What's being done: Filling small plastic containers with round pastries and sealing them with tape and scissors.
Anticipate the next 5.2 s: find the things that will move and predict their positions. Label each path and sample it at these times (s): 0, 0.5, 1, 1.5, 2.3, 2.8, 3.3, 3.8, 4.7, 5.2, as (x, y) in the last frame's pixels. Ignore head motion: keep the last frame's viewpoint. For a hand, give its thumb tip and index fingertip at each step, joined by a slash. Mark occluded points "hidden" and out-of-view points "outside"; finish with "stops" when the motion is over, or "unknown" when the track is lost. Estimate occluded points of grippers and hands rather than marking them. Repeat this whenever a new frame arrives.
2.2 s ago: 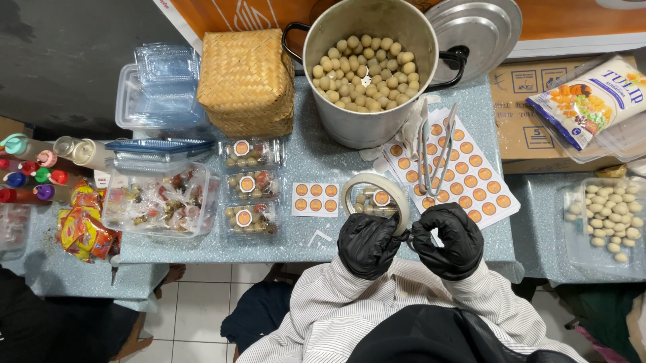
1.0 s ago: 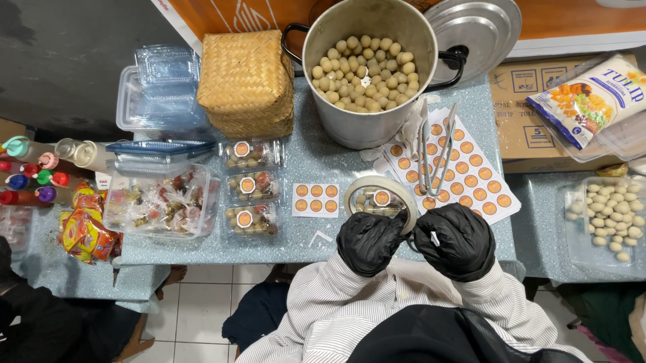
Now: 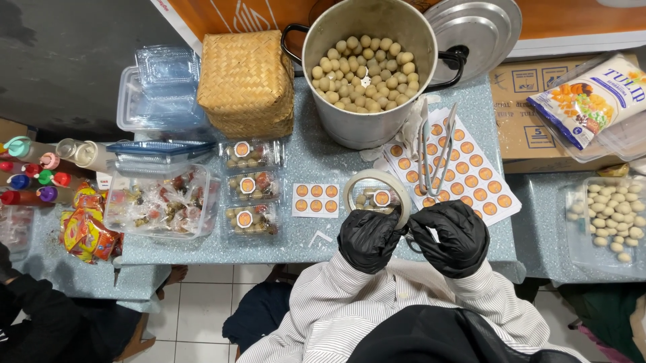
roll of clear tape: (376, 202) (386, 201) (349, 192) (348, 193) (365, 183) (367, 184) (365, 183) (362, 192) (360, 189) (352, 193)
left hand: (397, 229)/(395, 212) (399, 218)/(392, 207) (373, 198)/(361, 199) (369, 195)/(362, 199) (372, 192)/(367, 195) (377, 192)/(375, 195) (373, 192)/(371, 193) (358, 196)/(360, 184) (350, 179)/(349, 181) (342, 190)/(344, 190)
right hand: (414, 223)/(419, 215) (425, 192)/(426, 188) (406, 191)/(404, 191) (392, 196)/(395, 198) (392, 197)/(399, 196) (394, 200)/(406, 196) (389, 214)/(379, 196) (377, 208)/(378, 195) (409, 217)/(404, 207) (414, 246)/(417, 241)

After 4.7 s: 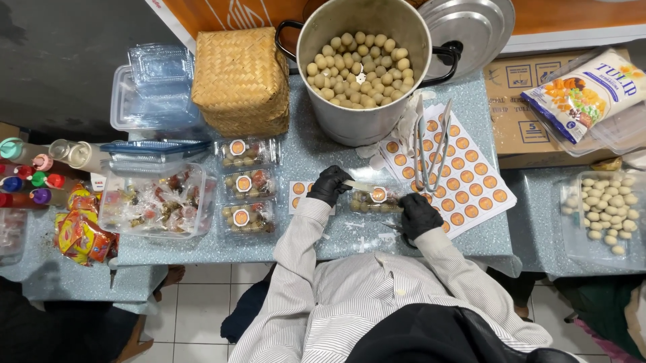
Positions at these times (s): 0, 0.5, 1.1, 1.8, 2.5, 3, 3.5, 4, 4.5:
roll of clear tape: (355, 186) (348, 190) (347, 190) (345, 191) (347, 176) (355, 175) stops
black-handled scissors: (403, 233) (406, 237) (380, 225) (369, 218) (366, 222) (370, 226) (383, 234) stops
small sheet of orange stickers: (302, 197) (302, 197) (302, 197) (302, 197) (302, 197) (302, 197) (302, 197) (320, 191) (324, 192)
left hand: (345, 175)/(345, 178) (338, 187)/(340, 187) (333, 182)/(332, 185) (334, 193)/(338, 188) (343, 178)/(336, 175) (368, 194)/(356, 180) (361, 193)/(353, 174) (373, 200)/(350, 177) (380, 205)/(344, 176)
right hand: (405, 213)/(400, 202) (410, 242)/(413, 236) (377, 220)/(367, 230) (370, 208)/(362, 218) (358, 221)/(354, 216) (370, 230)/(380, 213) (390, 228)/(385, 219) (378, 192)/(403, 169) (399, 182)/(407, 168)

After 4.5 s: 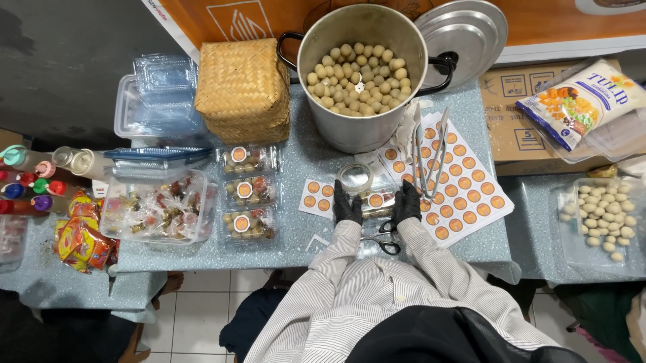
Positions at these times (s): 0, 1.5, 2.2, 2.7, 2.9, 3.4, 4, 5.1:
filled plastic container with sticker: (376, 204) (250, 159) (246, 157) stops
clear plastic clamshell container: hidden (163, 72) (163, 72) (163, 72) (163, 76) (168, 84) (181, 113) (378, 190)
left hand: (378, 212)/(343, 183) (248, 188)/(234, 143) (211, 132)/(198, 125) (193, 138)/(190, 109) (196, 139)/(187, 115) (182, 129)/(179, 113) (245, 146)/(240, 136) (372, 219)/(356, 193)
right hand: (397, 189)/(405, 176) (394, 235)/(394, 214) (397, 229)/(394, 210) (396, 228)/(393, 209) (396, 229)/(392, 209) (397, 228)/(393, 209) (390, 212)/(389, 192) (410, 196)/(411, 186)

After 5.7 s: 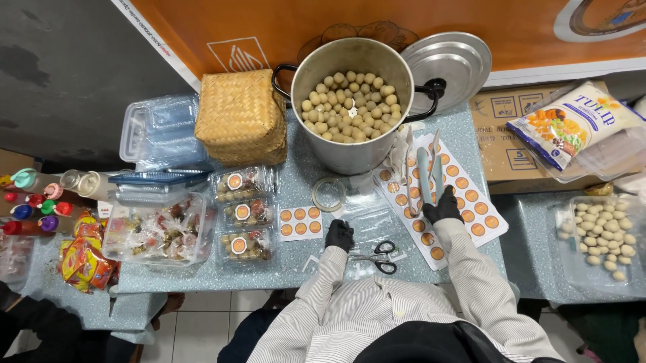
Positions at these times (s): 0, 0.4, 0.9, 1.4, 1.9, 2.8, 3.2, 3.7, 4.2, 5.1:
light blue tongs: (430, 179) (435, 216) (419, 212) (416, 211) (410, 207) (468, 176) (423, 91) (402, 76) (398, 86) (413, 162)
left hand: (351, 228)/(347, 222) (352, 227)/(351, 204) (346, 232)/(347, 204) (337, 217)/(334, 224) (348, 222)/(345, 202) (350, 220)/(350, 216) (350, 219)/(352, 217) (353, 214)/(352, 219) (353, 214)/(352, 218) (348, 212)/(352, 220)
right hand: (423, 210)/(454, 185) (434, 234)/(433, 237) (425, 235)/(436, 221) (431, 225)/(442, 226) (420, 222)/(427, 204) (469, 196)/(480, 175) (434, 90)/(430, 73) (390, 86)/(383, 78) (390, 90)/(384, 80) (424, 175)/(425, 144)

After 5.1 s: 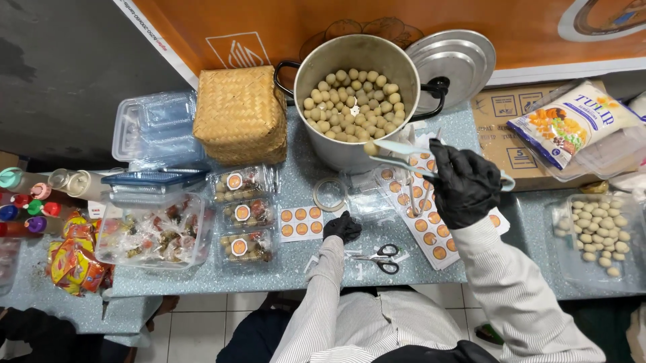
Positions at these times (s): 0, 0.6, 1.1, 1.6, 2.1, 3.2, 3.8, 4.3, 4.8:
light blue tongs: (419, 161) (392, 213) (400, 203) (396, 81) (377, 85) (409, 213) (395, 213) (428, 122) (386, 94)
round pastry: (370, 148) (355, 201) stops
right hand: (431, 175)/(434, 144) (395, 221)/(391, 195) (406, 218)/(406, 184) (402, 83)/(381, 67) (372, 97)/(365, 87) (408, 225)/(407, 196) (393, 228)/(391, 200) (435, 129)/(434, 108) (379, 110)/(374, 97)

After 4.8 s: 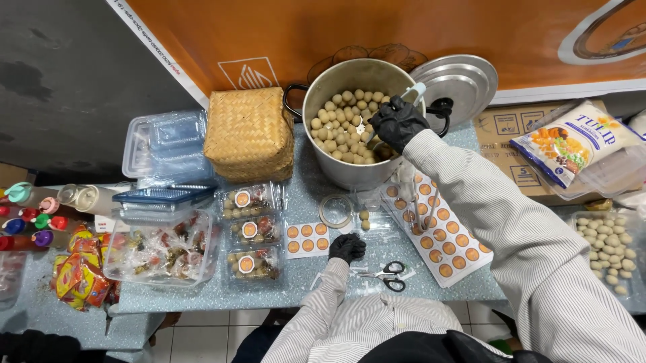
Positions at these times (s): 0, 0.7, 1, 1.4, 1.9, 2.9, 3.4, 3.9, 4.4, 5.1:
light blue tongs: (394, 119) (435, 176) (410, 225) (402, 224) (413, 132) (431, 143) (423, 222) (406, 202) (440, 136) (379, 125)
round pastry: hidden (392, 175) (377, 227) (373, 219) stops
right hand: (387, 134)/(382, 121) (438, 190)/(438, 158) (412, 241)/(405, 213) (406, 233)/(402, 206) (419, 137)/(404, 117) (451, 147)/(427, 128) (436, 229)/(420, 208) (419, 211)/(398, 196) (439, 145)/(429, 130) (377, 130)/(360, 120)

